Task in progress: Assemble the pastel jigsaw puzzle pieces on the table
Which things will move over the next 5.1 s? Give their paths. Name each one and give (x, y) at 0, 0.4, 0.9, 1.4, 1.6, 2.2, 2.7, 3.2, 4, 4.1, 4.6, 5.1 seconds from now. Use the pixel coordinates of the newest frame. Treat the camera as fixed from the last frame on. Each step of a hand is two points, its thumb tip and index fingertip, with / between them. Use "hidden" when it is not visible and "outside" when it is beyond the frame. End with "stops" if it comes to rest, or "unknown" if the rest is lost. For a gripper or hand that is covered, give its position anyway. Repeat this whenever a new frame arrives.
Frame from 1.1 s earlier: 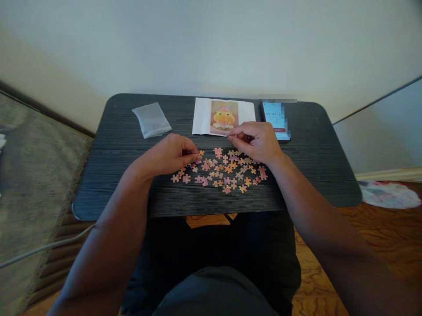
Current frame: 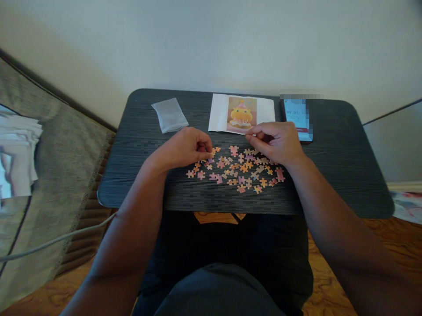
orange-pink puzzle piece: hidden (209, 157) (209, 146) stops
left hand: (212, 157)/(212, 157) (211, 159)/(211, 159) (208, 151)/(207, 150) (207, 148)/(208, 148) (208, 147)/(207, 147) (207, 145)/(207, 146) stops
right hand: (247, 138)/(247, 140) (247, 138)/(247, 139) (248, 140)/(248, 143) (255, 137)/(254, 138) (250, 147)/(248, 148) (250, 154)/(250, 154) (252, 148)/(252, 151) stops

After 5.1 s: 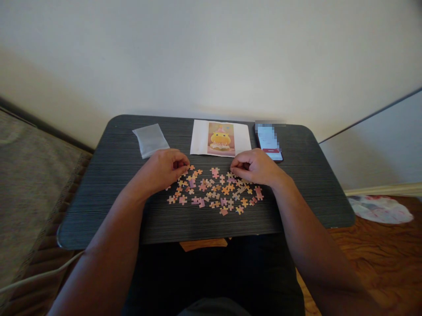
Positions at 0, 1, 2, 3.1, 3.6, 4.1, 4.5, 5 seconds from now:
left hand: (188, 167)/(189, 169) (188, 168)/(189, 169) (188, 167)/(188, 169) (187, 168)/(189, 169) (189, 168)/(189, 169) (186, 165)/(186, 166) (182, 163)/(181, 164) (171, 164)/(169, 164)
right hand: (234, 171)/(234, 173) (234, 171)/(233, 173) (234, 170)/(234, 172) (233, 171)/(232, 172) (239, 168)/(238, 169) (239, 173)/(239, 170) (240, 167)/(240, 169) (242, 164)/(240, 164)

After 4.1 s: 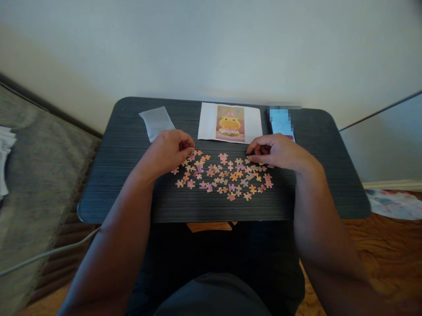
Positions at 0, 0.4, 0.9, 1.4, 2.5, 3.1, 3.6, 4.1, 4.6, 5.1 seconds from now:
tan and pink puzzle piece: hidden hidden (179, 149) (182, 151) (182, 152) (184, 148) (204, 148) (213, 151) (221, 146) (222, 150)
left hand: (193, 150)/(193, 151) (189, 147)/(188, 148) (178, 149)/(176, 149) (176, 149)/(181, 148) (177, 153)/(184, 151) (183, 150)/(183, 148) (204, 149)/(204, 146) (213, 153)/(213, 152) (211, 147)/(213, 149) (218, 167)/(223, 162)
right hand: (248, 160)/(248, 157) (249, 153)/(249, 155) (251, 150)/(250, 150) (251, 150)/(250, 150) (252, 150)/(250, 150) (249, 151)/(248, 151) (221, 150)/(218, 144) (215, 152)/(217, 151) (222, 146)/(221, 146) (225, 148)/(223, 150)

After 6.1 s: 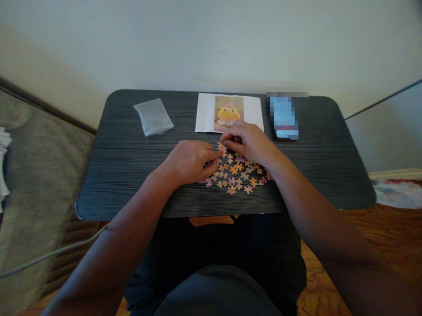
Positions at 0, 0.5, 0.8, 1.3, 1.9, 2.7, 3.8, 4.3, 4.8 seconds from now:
left hand: (217, 160)/(220, 157) (217, 160)/(219, 158) (217, 159)/(217, 159) (218, 160)/(217, 159) (218, 159)/(217, 159) (221, 155)/(216, 154) (219, 154)/(217, 157) (211, 150)/(213, 148) (197, 144)/(200, 143)
right hand: (223, 143)/(222, 145) (220, 144)/(221, 146) (219, 145)/(223, 146) (220, 145)/(224, 145) (219, 145)/(224, 146) (220, 145)/(224, 146) (223, 143)/(224, 145) (230, 136)/(231, 136) (246, 148)/(244, 144)

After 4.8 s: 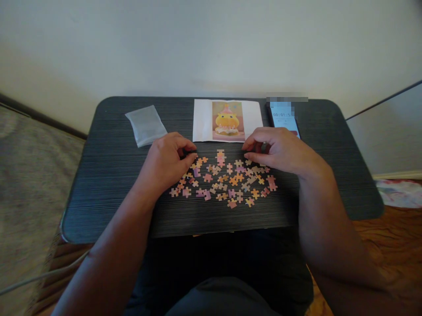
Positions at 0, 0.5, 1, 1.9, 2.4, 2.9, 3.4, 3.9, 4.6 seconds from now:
right hand: (246, 157)/(244, 153) (245, 163)/(244, 159) (248, 160)/(244, 160) (259, 145)/(254, 145) (263, 164)/(261, 158) (264, 169)/(267, 169) (261, 193)/(255, 191) (273, 183)/(269, 183) (265, 189)/(261, 184)

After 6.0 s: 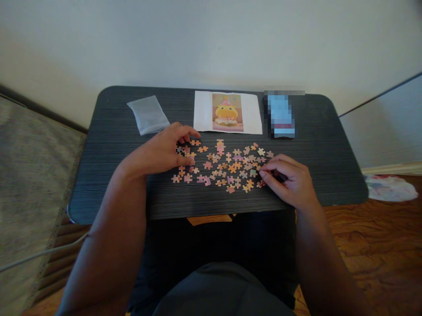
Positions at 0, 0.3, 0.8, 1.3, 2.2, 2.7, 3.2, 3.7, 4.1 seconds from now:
lavender puzzle piece: (193, 156) (192, 159) (193, 159) (190, 153) (191, 154) (186, 149) (190, 159) stops
left hand: (193, 161)/(200, 139) (193, 163)/(191, 150) (194, 163)/(192, 153) (193, 157)/(190, 156) (195, 157)/(193, 155) (197, 153)/(194, 157) (196, 150)/(194, 155) stops

